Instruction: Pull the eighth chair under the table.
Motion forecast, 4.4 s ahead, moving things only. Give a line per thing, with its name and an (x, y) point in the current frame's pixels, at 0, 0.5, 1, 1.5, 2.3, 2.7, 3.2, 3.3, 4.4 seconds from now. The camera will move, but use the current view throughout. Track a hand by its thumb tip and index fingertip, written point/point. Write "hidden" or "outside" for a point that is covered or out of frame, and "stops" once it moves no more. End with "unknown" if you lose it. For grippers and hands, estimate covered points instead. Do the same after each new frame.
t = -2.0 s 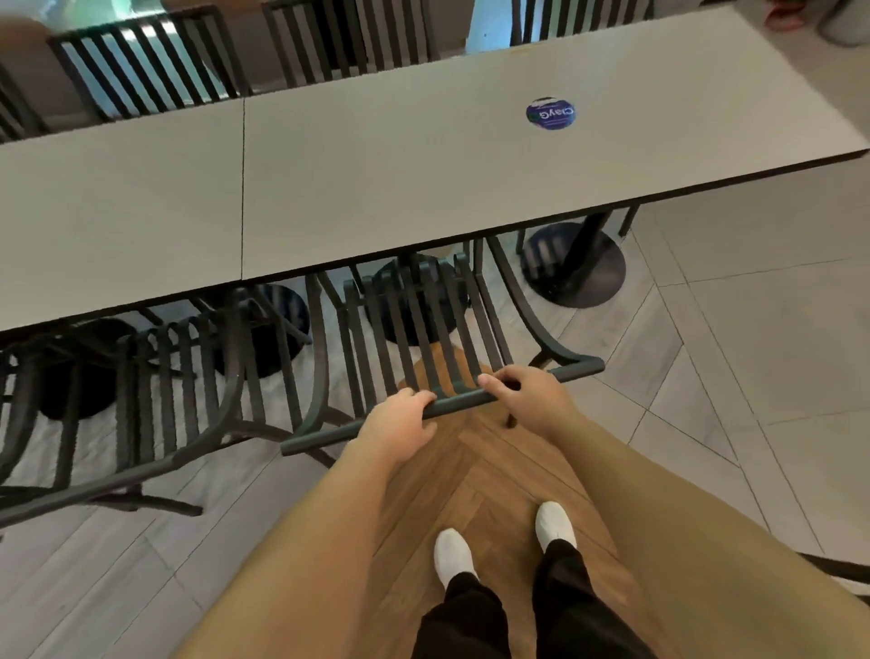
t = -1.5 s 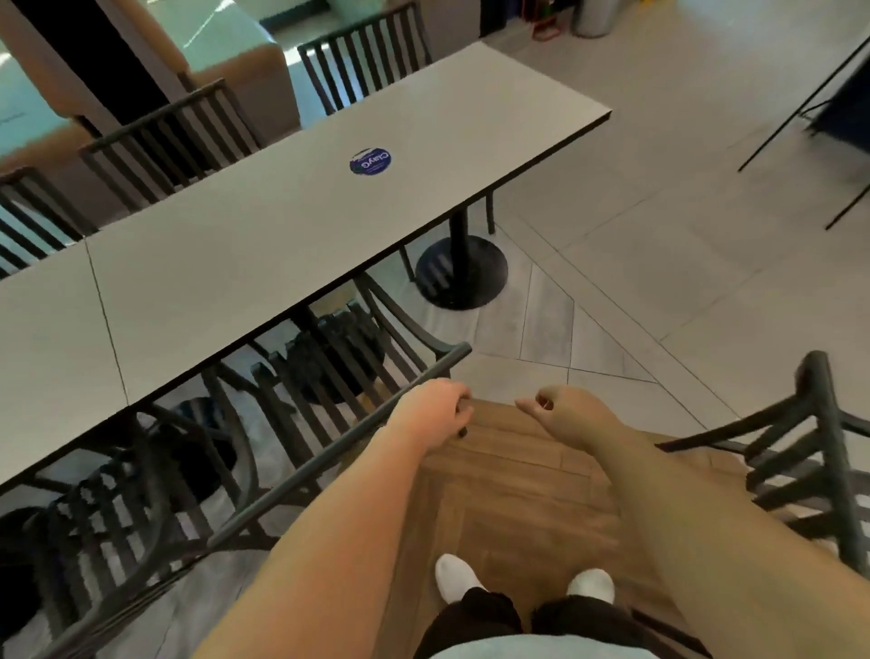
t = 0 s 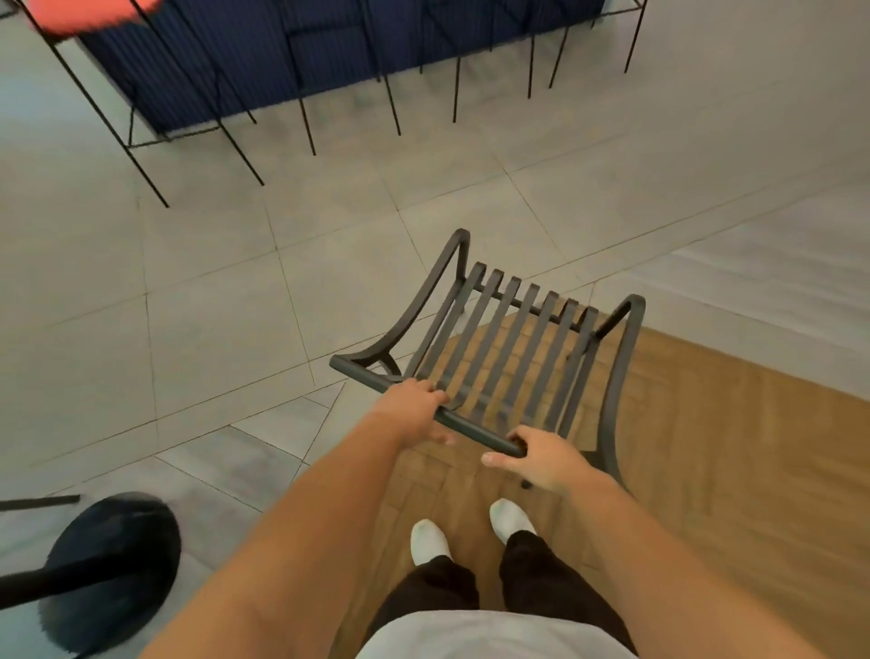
dark gray slatted armchair: (500, 367) (497, 365) (499, 367) (485, 373) (391, 390) (348, 411) (333, 418) (335, 424) (280, 500)
left hand: (450, 436)/(446, 396) (436, 417)/(440, 405) (438, 419)/(445, 407) (432, 437)/(436, 428) (382, 486)/(383, 468) (374, 495)/(364, 480) (397, 462)/(381, 458) (409, 456)/(392, 454) (353, 525)/(330, 503)
right hand: (478, 456)/(503, 448) (503, 456)/(506, 440) (506, 455)/(504, 434) (519, 463)/(504, 440) (474, 430)/(442, 432) (440, 411)/(413, 422) (415, 371)/(402, 391) (417, 368)/(404, 389) (328, 414)/(320, 434)

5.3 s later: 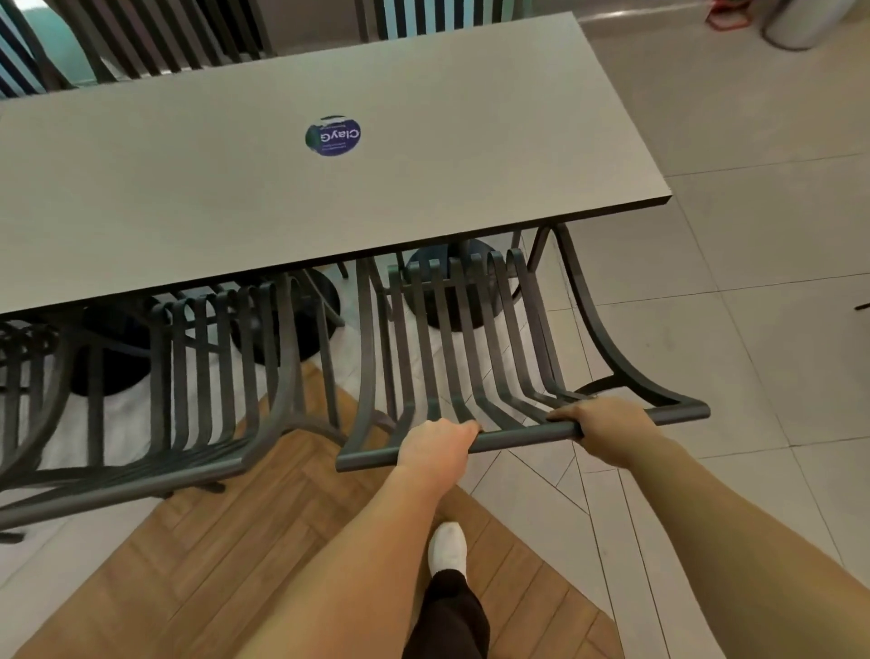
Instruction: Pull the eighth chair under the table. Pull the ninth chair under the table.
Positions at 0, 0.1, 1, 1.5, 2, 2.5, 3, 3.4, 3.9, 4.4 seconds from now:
dark gray slatted armchair: (469, 356) (470, 349) (496, 179) stops
left hand: (454, 442)/(471, 422) (455, 431)/(472, 411) (702, 338)/(676, 347) (793, 198)/(778, 219) (764, 57)/(748, 78) outside outside outside outside outside
right hand: (569, 421)/(543, 407) (570, 409)/(544, 396) (724, 344)/(717, 346) (865, 213)/outside (818, 55)/(824, 65) outside outside outside outside outside

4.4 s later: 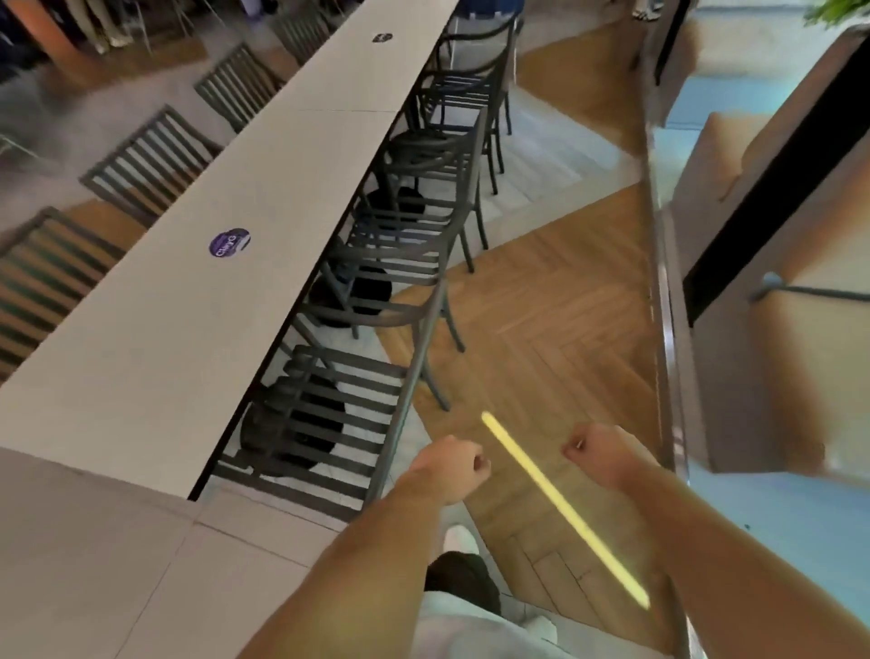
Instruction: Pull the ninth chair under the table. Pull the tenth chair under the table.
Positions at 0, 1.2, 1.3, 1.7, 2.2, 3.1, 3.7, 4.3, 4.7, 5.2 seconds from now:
dark gray slatted armchair: (333, 421) (333, 421) (333, 421) (348, 396) (355, 406) (352, 390) (352, 403) (350, 402) (339, 396) (339, 396)
left hand: (488, 461)/(475, 475) (345, 374)/(348, 395) (351, 371)/(356, 392) (379, 390)/(375, 418) (394, 439)/(384, 441) (376, 413)/(369, 411) (365, 432)/(355, 422) (390, 410)/(371, 418) (373, 330)/(362, 337) (377, 257)/(378, 264)
right hand: (563, 450)/(566, 455) (379, 336)/(391, 339) (385, 338)/(395, 339) (403, 368)/(394, 358) (416, 369)/(402, 376) (399, 339)/(382, 348) (395, 351)/(382, 360) (403, 356)/(388, 354) (373, 293)/(386, 296) (402, 225)/(412, 232)

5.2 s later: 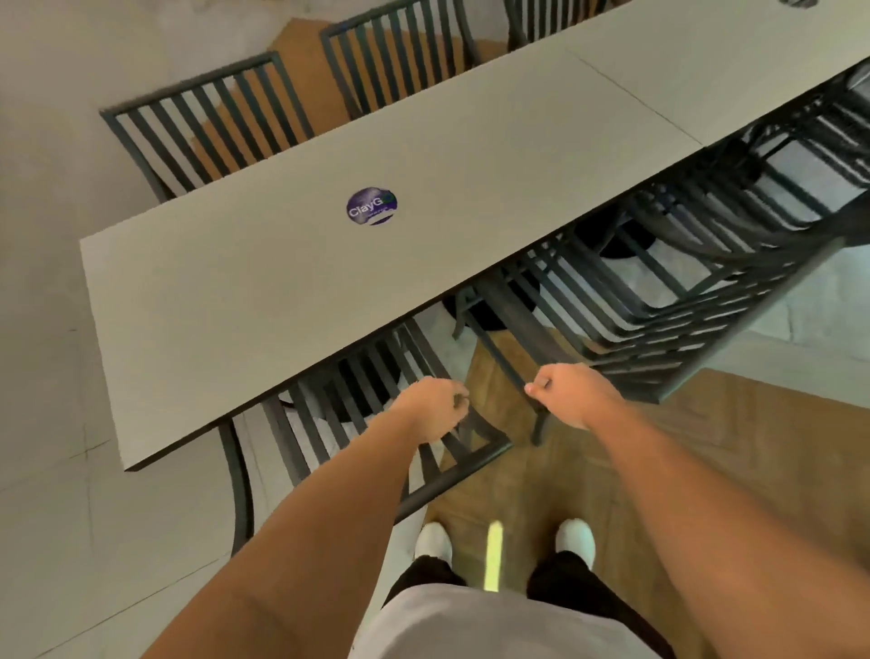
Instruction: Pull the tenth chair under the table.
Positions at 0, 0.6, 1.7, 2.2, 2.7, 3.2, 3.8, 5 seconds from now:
dark gray slatted armchair: (618, 312) (618, 312) (585, 319) (589, 319) (584, 306) (581, 305) (580, 311) (578, 295)
left hand: (463, 396)/(465, 393) (657, 361)/(646, 363) (750, 337)/(694, 334) (726, 344)/(714, 321) (705, 326)/(697, 305) (684, 323)/(678, 299) (679, 328)/(666, 306) outside
right hand: (529, 382)/(540, 392) (744, 336)/(749, 348) (798, 295)/(781, 284) (793, 296)/(788, 286) (771, 281)/(766, 269) (748, 278)/(747, 264) (741, 290)/(737, 275) outside

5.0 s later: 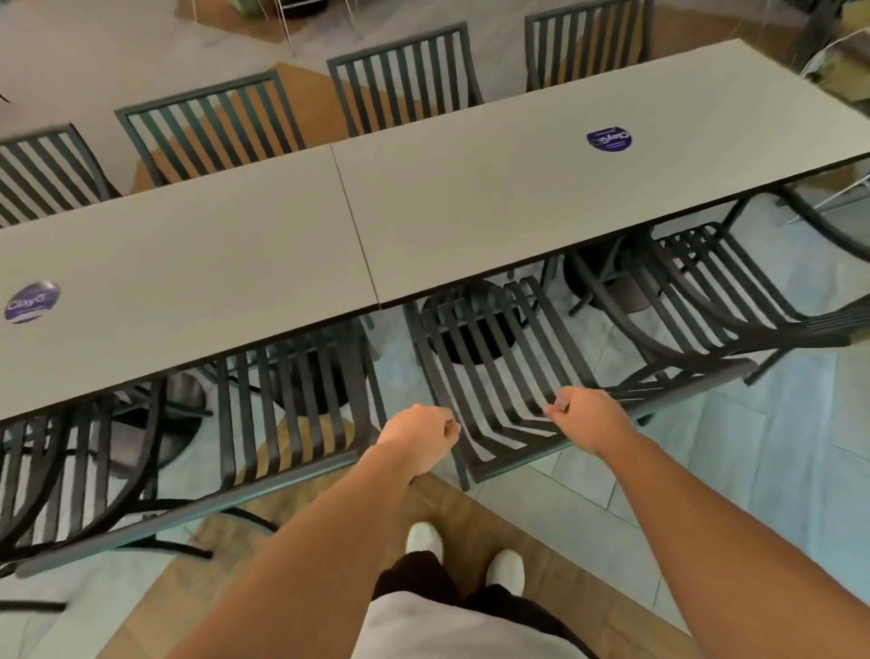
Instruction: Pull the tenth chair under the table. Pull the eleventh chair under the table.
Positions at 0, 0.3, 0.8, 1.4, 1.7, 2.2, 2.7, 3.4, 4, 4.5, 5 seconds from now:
dark gray slatted armchair: (523, 380) (523, 380) (523, 380) (528, 367) (529, 365) (538, 352) (528, 349) (528, 357) (508, 351) stops
left hand: (452, 421)/(447, 432) (472, 401)/(468, 413) (516, 391)/(507, 401) (562, 443)/(554, 423) (553, 433)/(560, 403) (564, 406)/(571, 383) (556, 393)/(559, 374) (594, 396)/(561, 379) (701, 295)/(678, 300) (865, 285)/(831, 293) outside/(845, 284)
right hand: (551, 404)/(563, 414) (579, 391)/(592, 404) (603, 383)/(612, 388) (647, 410)/(631, 393) (650, 402)/(634, 389) (655, 381)/(637, 364) (640, 366)/(620, 353) (646, 373)/(631, 351) (770, 285)/(767, 296) outside outside

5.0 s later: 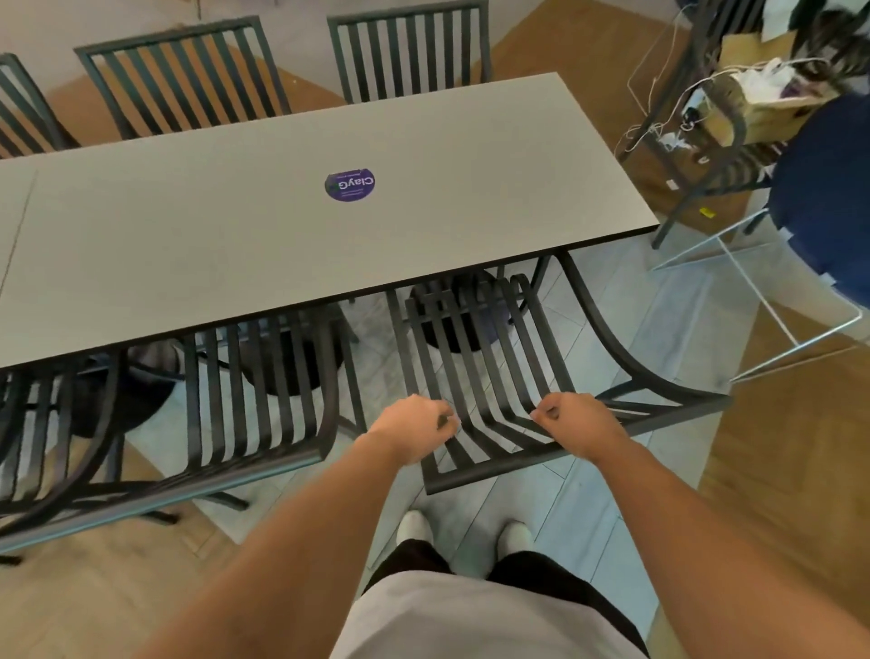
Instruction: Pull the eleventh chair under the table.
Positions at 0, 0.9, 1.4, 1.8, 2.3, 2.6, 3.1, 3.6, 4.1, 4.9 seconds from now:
dark gray slatted armchair: (503, 380) (508, 374) (521, 360) (511, 349) (512, 348) (507, 352) (505, 361) (505, 361) (505, 361) hidden
left hand: (455, 415)/(446, 417) (521, 466)/(512, 448) (537, 440)/(521, 421) (523, 412)/(510, 398) (520, 415)/(508, 397) (546, 413)/(510, 391) (591, 327)/(571, 340) (730, 257)/(707, 273) (714, 180)/(695, 198) (611, 30)/(601, 51)
right hand: (536, 411)/(539, 413) (590, 446)/(602, 434) (600, 421)/(617, 412) (583, 397)/(601, 387) (582, 397)/(601, 385) (583, 399)/(601, 388) (650, 317)/(653, 330) (780, 257)/(784, 270) (753, 183)/(758, 192) (640, 31)/(647, 35)

